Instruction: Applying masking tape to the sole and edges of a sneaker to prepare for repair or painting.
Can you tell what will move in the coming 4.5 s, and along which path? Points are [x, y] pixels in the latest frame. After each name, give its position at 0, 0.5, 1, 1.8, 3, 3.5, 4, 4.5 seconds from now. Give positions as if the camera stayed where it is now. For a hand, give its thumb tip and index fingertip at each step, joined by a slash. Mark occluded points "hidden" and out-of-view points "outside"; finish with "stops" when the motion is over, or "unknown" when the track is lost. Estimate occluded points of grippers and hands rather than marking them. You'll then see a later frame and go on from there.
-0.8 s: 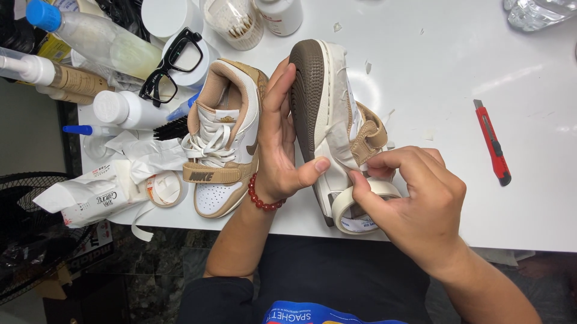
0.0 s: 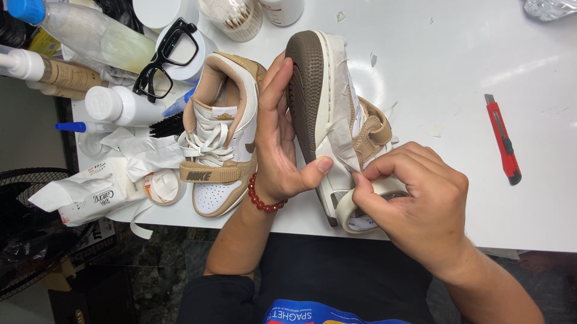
white and tan sneaker with taped brown sole: [335, 121] [330, 118] [329, 120] [329, 123] [326, 121] [323, 122] stops
roll of masking tape: [368, 207] [362, 208] [359, 211] [358, 211] [340, 225] [366, 236] [338, 220] [355, 234]
left hand: [327, 163]/[287, 71] [327, 161]/[286, 72] [327, 158]/[286, 73] [330, 162]/[287, 70] [328, 159]/[281, 74] [327, 159]/[280, 79] [322, 156]/[271, 77] [326, 158]/[273, 80]

